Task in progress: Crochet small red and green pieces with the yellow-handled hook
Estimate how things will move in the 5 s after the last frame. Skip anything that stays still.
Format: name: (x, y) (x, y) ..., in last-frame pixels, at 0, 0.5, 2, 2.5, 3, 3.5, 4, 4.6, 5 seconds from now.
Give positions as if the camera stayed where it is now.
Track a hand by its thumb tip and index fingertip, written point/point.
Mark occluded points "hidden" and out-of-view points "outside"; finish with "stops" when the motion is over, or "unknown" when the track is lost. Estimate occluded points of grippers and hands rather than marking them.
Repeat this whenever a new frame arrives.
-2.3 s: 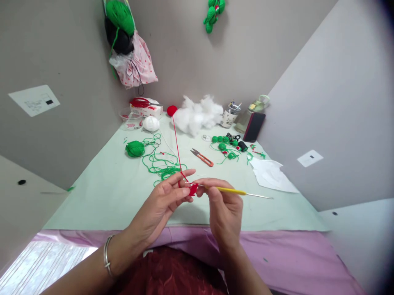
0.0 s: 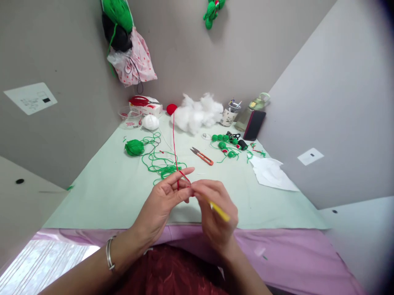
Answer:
yellow-handled crochet hook: (220, 212) (226, 192) (236, 193) (229, 187) (235, 202) (230, 216) (219, 225) (233, 194) (234, 210)
small red crochet piece: (191, 193) (190, 189) (186, 185) (193, 188) (191, 190) (189, 191) (188, 190) (182, 191) (184, 192)
left hand: (196, 185)/(194, 169) (192, 182)/(191, 165) (191, 184)/(194, 172) (194, 187)/(190, 166) (191, 185)/(187, 165) (193, 186)/(188, 166) (193, 189)/(189, 168) (186, 184)/(186, 164) (186, 185)/(187, 154)
right hand: (197, 194)/(188, 187) (207, 185)/(199, 184) (215, 187)/(207, 185) (210, 182)/(204, 182) (212, 194)/(203, 191) (202, 200)/(194, 197) (195, 200)/(186, 193) (213, 189)/(204, 190) (202, 196)/(186, 194)

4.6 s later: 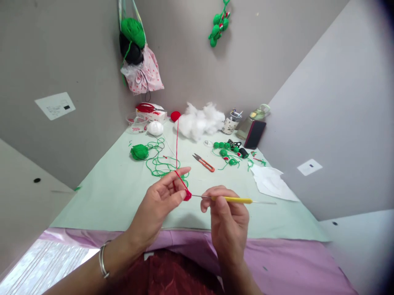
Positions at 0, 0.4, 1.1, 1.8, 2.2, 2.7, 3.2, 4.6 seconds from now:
yellow-handled crochet hook: (235, 200) (237, 213) (224, 172) (194, 145) (192, 156) (197, 159) (197, 167) (188, 162)
small red crochet piece: (187, 195) (190, 196) (174, 182) (179, 150) (178, 153) (186, 151) (195, 157) (188, 160)
left hand: (191, 189)/(191, 170) (193, 189)/(193, 161) (177, 178)/(184, 148) (182, 143)/(180, 149) (180, 143)/(178, 153) (191, 144)/(190, 152) (200, 150)/(199, 158) (194, 154)/(192, 160)
right hand: (216, 194)/(208, 195) (207, 199)/(194, 197) (203, 170)/(192, 173) (184, 145)/(180, 148) (176, 153)/(173, 157) (200, 140)/(198, 151) (202, 145)/(204, 156) (191, 165)/(184, 166)

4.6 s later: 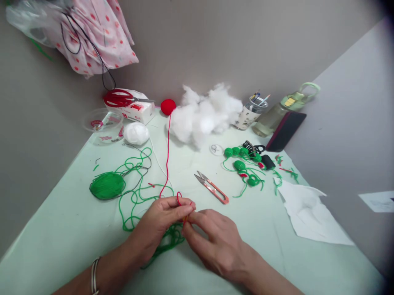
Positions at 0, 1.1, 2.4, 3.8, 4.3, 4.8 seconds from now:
yellow-handled crochet hook: (185, 223) (186, 243) (189, 244) (192, 243) (190, 238) (189, 239)
small red crochet piece: (185, 216) (189, 215) (187, 214) (182, 206) (179, 200) (180, 200)
orange thread snips: (212, 188) (212, 188) (212, 188) (209, 185) (211, 189) (200, 202)
short red yarn scrap: hidden hidden hidden (194, 198) (186, 191) (184, 191)
left hand: (196, 204)/(194, 210) (197, 207)/(190, 210) (194, 202)/(190, 208) (190, 202)/(183, 207) (181, 194)/(177, 197) (184, 194)/(177, 201)
right hand: (191, 231)/(179, 232) (190, 205)/(191, 210) (195, 208)/(188, 210) (208, 193)/(206, 189) (217, 187)/(208, 195) (199, 201)/(203, 217)

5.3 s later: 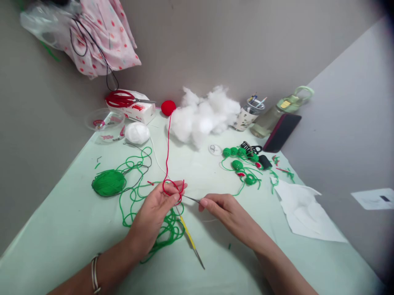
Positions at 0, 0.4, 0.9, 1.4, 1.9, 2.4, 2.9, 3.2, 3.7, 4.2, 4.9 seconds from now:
yellow-handled crochet hook: (188, 234) (190, 237) (188, 244) outside hidden hidden hidden hidden hidden hidden hidden
small red crochet piece: (178, 197) (180, 197) (175, 200) outside hidden hidden hidden hidden hidden hidden hidden
orange thread snips: (199, 202) (198, 200) (202, 174) (207, 187) stops
white yarn strand: (159, 164) (159, 164) (159, 164) (159, 164) (159, 164) (159, 164) (159, 164) (159, 164) (159, 164) (152, 170) (181, 233)
short red yarn scrap: (183, 186) (182, 184) (170, 185) (188, 213) (181, 274) outside outside stops
left hand: (183, 190)/(177, 196) (185, 192)/(179, 198) (181, 194)/(176, 198) outside/(207, 282) unknown
right hand: (199, 198)/(202, 216) (197, 196)/(200, 215) (199, 203)/(192, 187) outside unknown

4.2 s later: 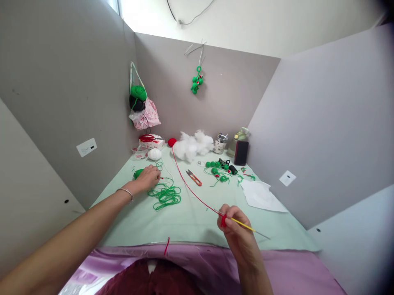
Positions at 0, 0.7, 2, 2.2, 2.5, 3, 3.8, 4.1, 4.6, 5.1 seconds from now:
yellow-handled crochet hook: (241, 224) (212, 212) (207, 217) (211, 217) (212, 227) (207, 235) (213, 216) (213, 212) (209, 236) (216, 216)
small red crochet piece: (223, 221) (197, 224) (188, 231) (190, 225) (185, 216) (186, 221) (188, 218) stops
white yarn strand: (163, 175) (178, 184) (186, 200) (179, 196) (183, 200) (182, 202) (182, 201) (183, 201) (182, 198) (186, 203)
left hand: (166, 174)/(165, 169) (182, 190)/(181, 177) (187, 204)/(194, 203) (179, 192)/(182, 191) (190, 207)/(192, 193) (188, 212)/(191, 195) (192, 208)/(186, 188) (192, 208)/(189, 192) (193, 207)/(189, 188) (194, 212)/(195, 198)
right hand: (225, 218)/(229, 221) (197, 214)/(197, 217) (182, 220)/(186, 223) (187, 216)/(190, 217) (185, 211)/(185, 215) (190, 218)/(184, 213) (197, 211)/(190, 209) (203, 211)/(197, 206) (195, 217)/(186, 208) (199, 211)/(191, 209)

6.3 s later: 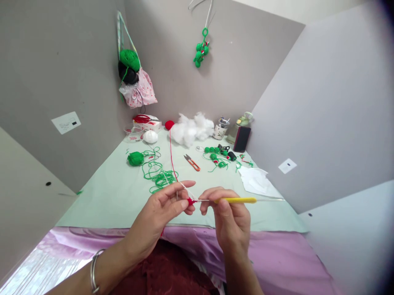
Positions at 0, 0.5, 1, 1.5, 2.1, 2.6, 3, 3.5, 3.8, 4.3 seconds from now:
yellow-handled crochet hook: (238, 200) (239, 223) (232, 211) (227, 196) (222, 194) (217, 194) (213, 196) (223, 199) (225, 203) (229, 211)
small red crochet piece: (190, 202) (189, 201) (197, 203) (202, 204) (199, 202) (198, 205) (198, 214) (200, 216) (203, 223) (196, 203)
white yarn strand: (184, 188) (181, 186) (185, 188) (189, 189) (185, 190) (187, 187) (185, 190) (200, 193) (196, 189) (188, 189)
left hand: (192, 197)/(195, 182) (193, 199)/(191, 181) (196, 198)/(192, 182) (193, 194)/(198, 181) (194, 202)/(197, 183) (194, 197)/(196, 181) (185, 196)/(188, 199) (204, 193)/(215, 192) (198, 196)/(207, 184) (191, 195)/(196, 198)
right hand: (221, 199)/(208, 201) (212, 211)/(200, 210) (208, 202)/(200, 202) (216, 196)/(208, 200) (212, 193)/(204, 196) (204, 198)/(203, 199) (200, 206)/(203, 206) (202, 210)/(206, 210) (203, 217)/(208, 217) (202, 202)/(200, 203)

